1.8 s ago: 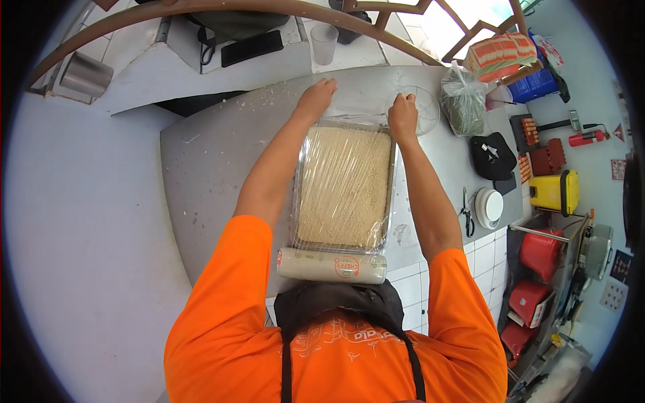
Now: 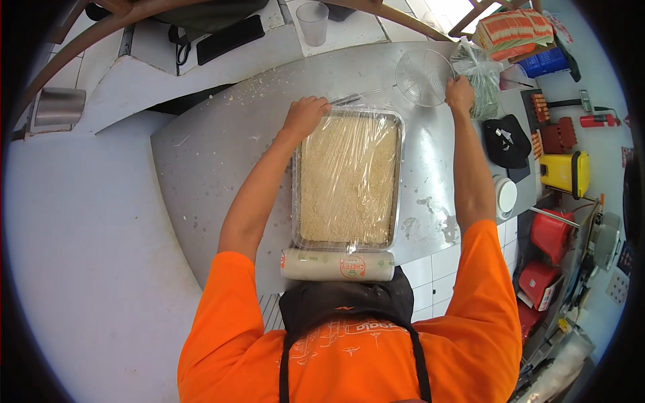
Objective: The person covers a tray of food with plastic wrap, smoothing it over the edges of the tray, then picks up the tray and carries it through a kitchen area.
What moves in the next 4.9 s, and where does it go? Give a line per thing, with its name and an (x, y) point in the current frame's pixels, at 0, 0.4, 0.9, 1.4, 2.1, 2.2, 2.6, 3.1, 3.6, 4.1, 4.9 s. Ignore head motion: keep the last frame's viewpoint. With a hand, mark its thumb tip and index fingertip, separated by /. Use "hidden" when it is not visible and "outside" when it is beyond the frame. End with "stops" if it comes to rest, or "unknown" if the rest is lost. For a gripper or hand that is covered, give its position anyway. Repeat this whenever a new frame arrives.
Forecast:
left hand: (328, 109)/(323, 107) (328, 96)/(310, 98) (328, 103)/(319, 89) (292, 98)/(295, 98) (294, 126)/(304, 119) (294, 128)/(305, 120) (288, 138)/(296, 131) (279, 223)/(281, 221) (293, 231)/(282, 219) (295, 210)/(285, 198) (293, 124)/(280, 124)
right hand: (450, 77)/(457, 83) (410, 103)/(411, 127) (396, 97)/(394, 103) (406, 98)/(408, 100) (403, 126)/(396, 121) (403, 130)/(394, 121) (406, 157)/(398, 151) (399, 223)/(397, 239) (393, 233)/(390, 241) (385, 198)/(385, 202) (389, 144)/(390, 149)

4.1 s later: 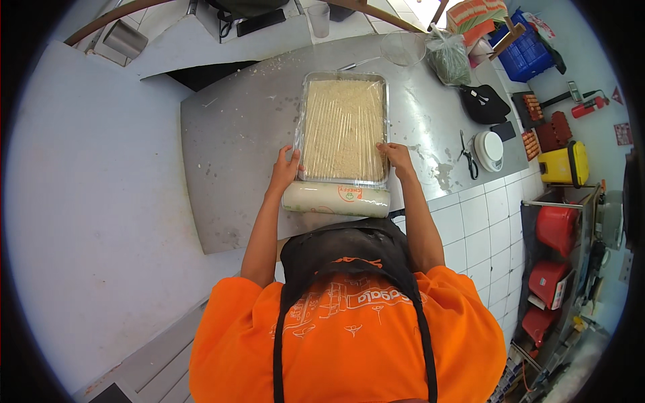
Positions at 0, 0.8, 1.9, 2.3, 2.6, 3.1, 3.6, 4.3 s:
left hand: (300, 152)/(292, 149) (303, 87)/(293, 93) (306, 89)/(295, 82) (304, 93)/(298, 84) (303, 83)/(294, 82) (300, 84)/(295, 90) (305, 92)/(306, 94) (296, 95)/(298, 99)
right hand: (379, 145)/(380, 153) (379, 102)/(381, 108) (377, 105)/(384, 108) (390, 101)/(390, 105) (381, 91)/(385, 105) (399, 94)/(398, 104) (390, 102)/(391, 105) (399, 98)/(393, 101)

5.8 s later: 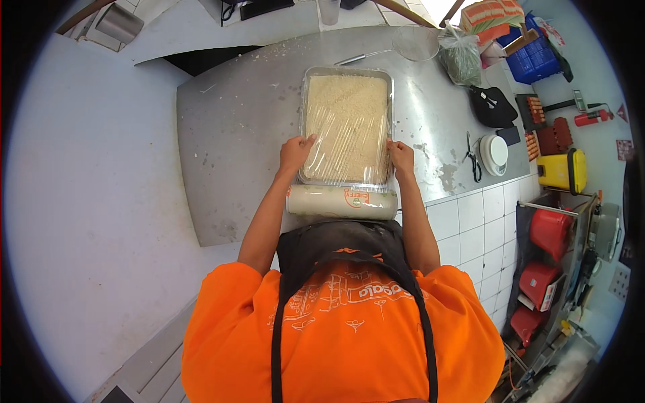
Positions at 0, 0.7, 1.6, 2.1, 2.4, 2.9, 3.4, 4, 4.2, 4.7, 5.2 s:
left hand: (316, 136)/(308, 148) (316, 93)/(312, 104) (306, 101)/(308, 99) (308, 82)/(306, 92) (305, 77)/(305, 85) (303, 78)/(303, 83) (304, 79)/(301, 84) (307, 82)/(311, 82) (307, 76)/(311, 83) (300, 78)/(304, 92) (314, 104)/(307, 112)
right hand: (388, 141)/(387, 151) (387, 107)/(388, 118) (398, 115)/(400, 115) (396, 98)/(391, 111) (399, 90)/(395, 96) (400, 87)/(398, 92) (400, 85)/(397, 90) (399, 80)/(395, 89) (397, 77)/(394, 91) (400, 110)/(396, 118) (406, 141)/(399, 150)

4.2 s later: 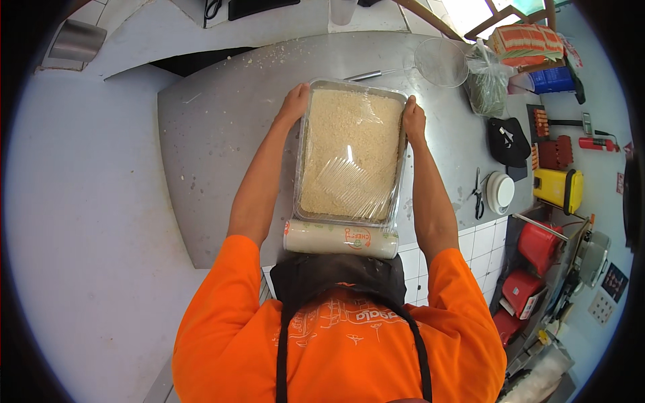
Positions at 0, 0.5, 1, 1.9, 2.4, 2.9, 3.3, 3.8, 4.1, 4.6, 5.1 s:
left hand: (307, 86)/(312, 94) (299, 89)/(302, 102) (314, 127)/(305, 132) (297, 127)/(298, 131) (300, 137)/(302, 132) (301, 124)/(302, 132) (296, 113)/(303, 121) (295, 114)/(304, 119) (294, 117)/(300, 121) (307, 118)/(308, 123) (307, 117)/(314, 118)
right hand: (413, 97)/(406, 109) (412, 139)/(404, 144) (413, 173)/(404, 181) (409, 147)/(404, 150) (407, 146)/(401, 150) (405, 146)/(401, 152) (406, 148)/(403, 152) (300, 105)/(294, 99) (303, 106)/(300, 103) (307, 111)/(305, 106) (331, 82)/(331, 77)

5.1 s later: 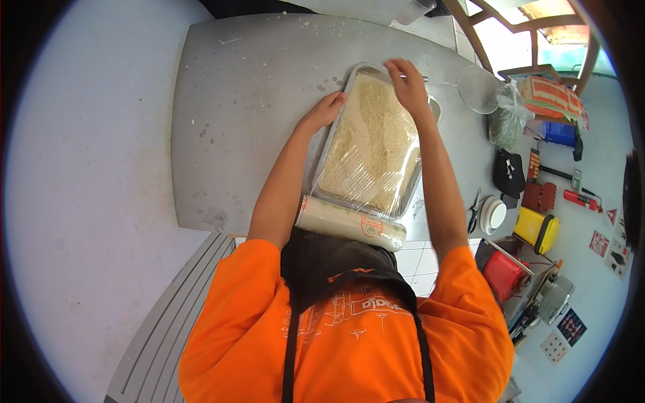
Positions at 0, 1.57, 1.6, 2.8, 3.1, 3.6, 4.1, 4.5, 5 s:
metal tray of breadcrumbs: (375, 143) (371, 149) (371, 149) (363, 144) (364, 146) (370, 153) (367, 163) (367, 172) (370, 179)
left hand: (344, 95)/(346, 98) (322, 177)/(311, 173) (323, 178)/(311, 175) (296, 176)/(295, 177) (301, 177)/(302, 178) (311, 178)/(306, 187) (306, 188)/(303, 201) (312, 194)/(300, 205) (317, 204)/(304, 197)
right hand: (385, 69)/(383, 64) (400, 207)/(392, 218) (398, 208)/(392, 218) (394, 207)/(394, 207) (396, 211)/(391, 206) (402, 202)/(395, 210) (401, 205)/(396, 220) (404, 214)/(396, 230) (399, 229)/(393, 240)

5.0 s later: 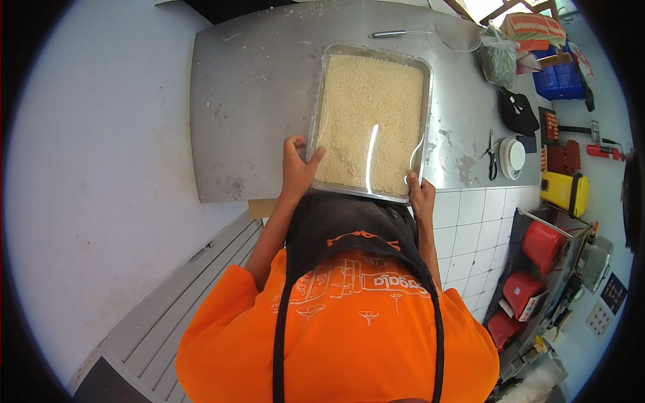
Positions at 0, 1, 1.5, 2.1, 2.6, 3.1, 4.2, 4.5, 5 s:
left hand: (323, 149)/(311, 147) (280, 118)/(282, 124) (336, 123)/(325, 120) (301, 118)/(300, 122) (315, 123)/(317, 130) (307, 117)/(320, 132) (339, 68)/(331, 79) (342, 71)/(332, 79) (328, 59)/(330, 65)

